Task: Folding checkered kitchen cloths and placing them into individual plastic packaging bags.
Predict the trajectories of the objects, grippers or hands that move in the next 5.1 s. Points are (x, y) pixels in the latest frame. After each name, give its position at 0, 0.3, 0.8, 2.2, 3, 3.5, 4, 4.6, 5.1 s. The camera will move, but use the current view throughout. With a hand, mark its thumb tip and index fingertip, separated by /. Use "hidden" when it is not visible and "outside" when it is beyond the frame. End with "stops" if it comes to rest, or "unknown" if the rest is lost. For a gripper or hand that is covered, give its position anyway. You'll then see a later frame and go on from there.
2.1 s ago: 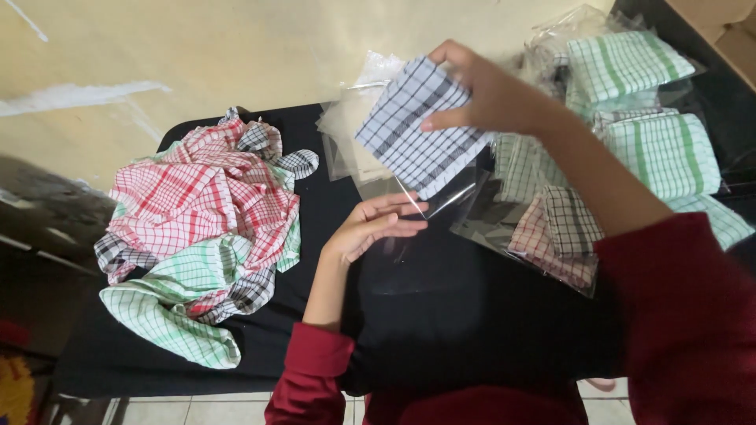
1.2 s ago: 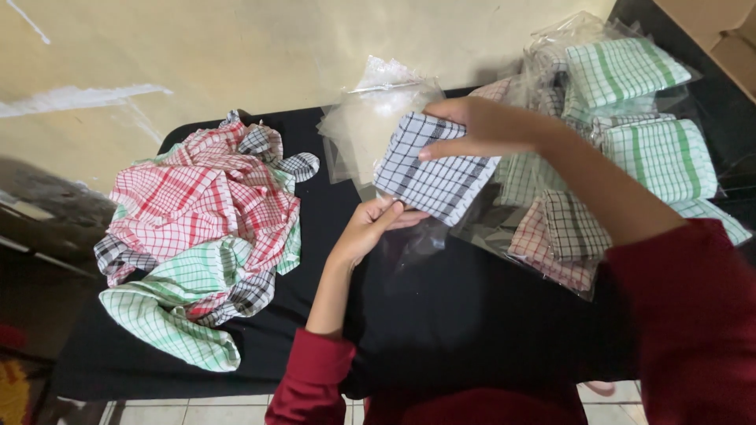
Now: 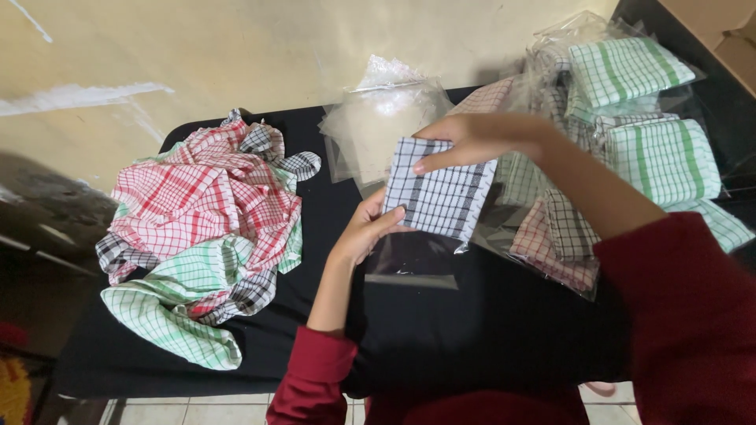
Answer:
black and white checkered cloth: (438, 189) (432, 195) (423, 191) (416, 233) (421, 231) (446, 233) (434, 276) stops
clear plastic bag: (418, 234) (418, 237) (416, 228) (414, 222) (419, 214) (444, 211) (433, 262) stops
left hand: (405, 209)/(409, 179) (412, 219)/(425, 200) (397, 215)/(402, 207) (397, 199)/(403, 168) (403, 197)/(420, 160) (407, 199)/(405, 196) (374, 197)/(362, 194) (435, 273)/(405, 240) (417, 263)/(407, 243)
right hand: (416, 168)/(418, 168) (406, 187)/(402, 174) (415, 169)/(399, 139) (403, 202)/(413, 200) (457, 211)/(464, 152) (483, 208)/(484, 195) (467, 214)/(475, 181) (428, 274)/(430, 235) (429, 272)/(431, 239)

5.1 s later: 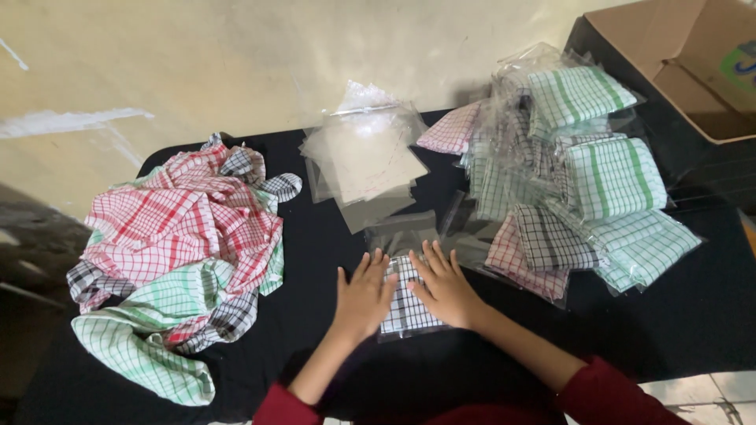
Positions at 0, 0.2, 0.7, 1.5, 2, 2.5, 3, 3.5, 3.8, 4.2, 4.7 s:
black and white checkered cloth: (406, 294) (406, 294) (414, 289) (406, 269) (422, 264) (560, 50) (566, 69) stops
clear plastic bag: (406, 279) (406, 279) (413, 275) (401, 248) (414, 242) (557, 38) (561, 68) stops
green and white checkered cloth: (147, 325) (147, 325) (147, 325) (147, 325) (147, 325) (147, 325) (147, 325) (147, 325) (149, 328) (332, 282) (395, 274)
left hand: (397, 277)/(387, 259) (369, 255)/(373, 239) (377, 261)/(374, 269) (367, 260)/(362, 254) (367, 257)/(373, 238) (370, 256)/(378, 240) (380, 256)/(386, 245) (241, 265)/(212, 250) (223, 273)/(209, 276) (454, 302)/(453, 250) (418, 282)/(413, 258)
right hand: (409, 286)/(410, 254) (422, 262)/(414, 244) (445, 305)/(454, 296) (446, 298)/(447, 274) (472, 284)/(476, 264) (607, 72)/(600, 66) (559, 102)/(560, 75) (422, 284)/(407, 272) (421, 283)/(410, 278) (418, 286)/(423, 220) (503, 263)/(502, 245)

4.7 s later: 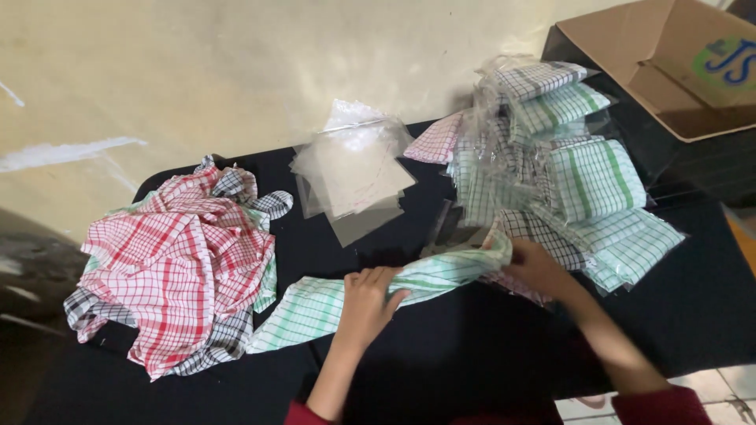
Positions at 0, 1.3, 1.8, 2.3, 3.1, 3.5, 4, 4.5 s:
green and white checkered cloth: (378, 289) (434, 236) (378, 261) (273, 59) (362, 241) (365, 273) stops
left hand: (407, 295)/(402, 271) (212, 172)/(184, 168) (189, 158)/(177, 153) (40, 54)/outside (252, 360)/(251, 348) (262, 405)/(246, 391) (364, 330)/(345, 289) (287, 347)/(269, 311)
right hand: (491, 271)/(489, 254) (537, 136)/(546, 129) (499, 57)/(515, 54) (553, 19)/(535, 16) (514, 292)/(497, 290) (500, 364)/(501, 349) (396, 332)/(392, 291) (444, 308)/(450, 263)

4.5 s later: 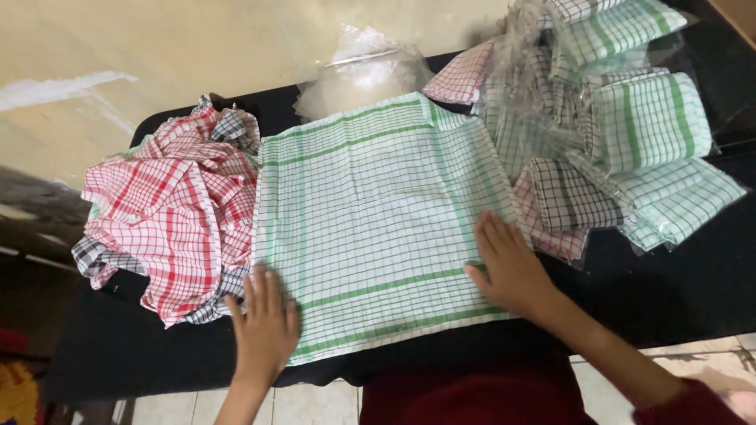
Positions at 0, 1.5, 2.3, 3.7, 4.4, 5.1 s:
green and white checkered cloth: (378, 230) (393, 230) (387, 228) (392, 264) (392, 270) (391, 273)
left hand: (295, 305)/(275, 268) (300, 184)/(283, 172) (305, 175)/(294, 161) (262, 247)/(272, 240) (269, 366)/(264, 361) (343, 317)/(339, 301)
right hand: (460, 268)/(469, 221) (435, 141)/(437, 121) (439, 129)/(431, 119) (514, 246)/(513, 245) (537, 306)/(521, 297) (475, 284)/(460, 264)

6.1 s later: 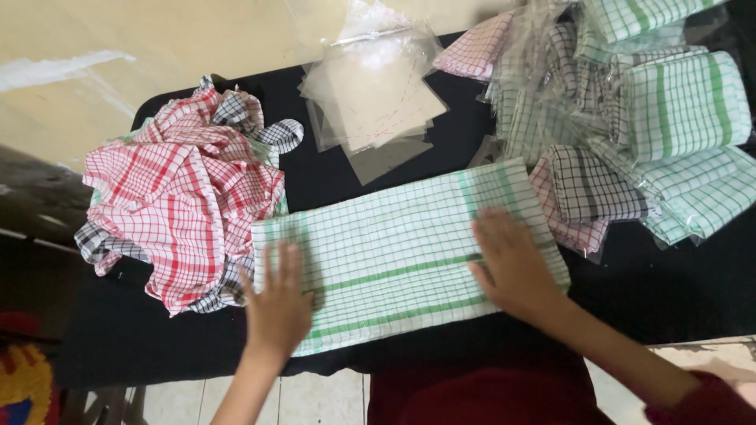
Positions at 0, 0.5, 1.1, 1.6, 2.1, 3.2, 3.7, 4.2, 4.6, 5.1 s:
green and white checkered cloth: (404, 257) (402, 262) (399, 264) (404, 262) (400, 247) (403, 285) stops
left hand: (318, 290)/(303, 245) (368, 237)/(350, 204) (301, 243)/(284, 216) (272, 229)/(267, 214) (250, 220)/(248, 211) (256, 350)/(265, 343) (421, 286)/(410, 250) (357, 296)/(326, 261) (298, 305)/(267, 280) (263, 289)/(252, 286)
right hand: (466, 263)/(467, 221) (409, 230)/(405, 193) (478, 170)/(475, 155) (499, 169)/(496, 158) (505, 151)/(509, 142) (573, 295)/(554, 282) (447, 290)/(430, 256) (478, 286)/(477, 233) (498, 278)/(501, 224) (506, 243)/(496, 224)

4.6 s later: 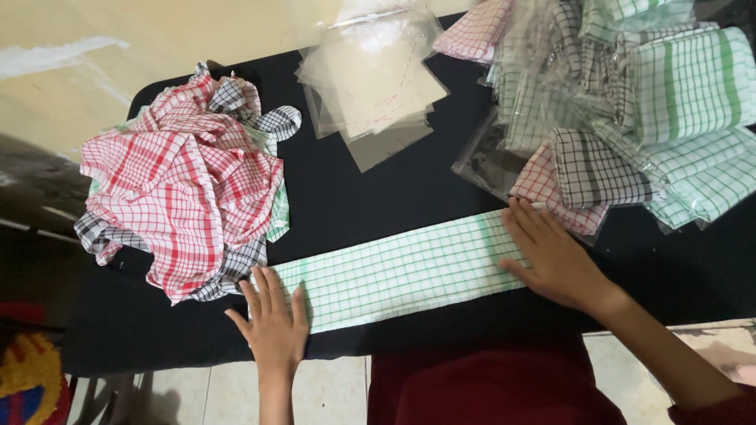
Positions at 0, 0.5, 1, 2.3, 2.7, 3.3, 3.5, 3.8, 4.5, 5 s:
green and white checkered cloth: (406, 270) (407, 275) (391, 270) (393, 187) (422, 231) (425, 208) stops
left hand: (298, 292)/(266, 268) (263, 277)/(252, 275) (242, 290)/(239, 277) (378, 322)/(372, 303) (399, 365)/(396, 304) (393, 281)/(382, 294) (393, 275)/(385, 288) (393, 263)/(382, 285) (431, 310)/(412, 245) (409, 300)/(415, 288)
right hand: (499, 263)/(503, 208) (507, 228)/(497, 209) (515, 195)/(511, 199) (372, 309)/(349, 295) (431, 357)/(401, 344) (444, 256)/(435, 261) (448, 271)/(454, 229) (419, 323)/(420, 263) (427, 316)/(429, 258) (474, 303)/(464, 243)

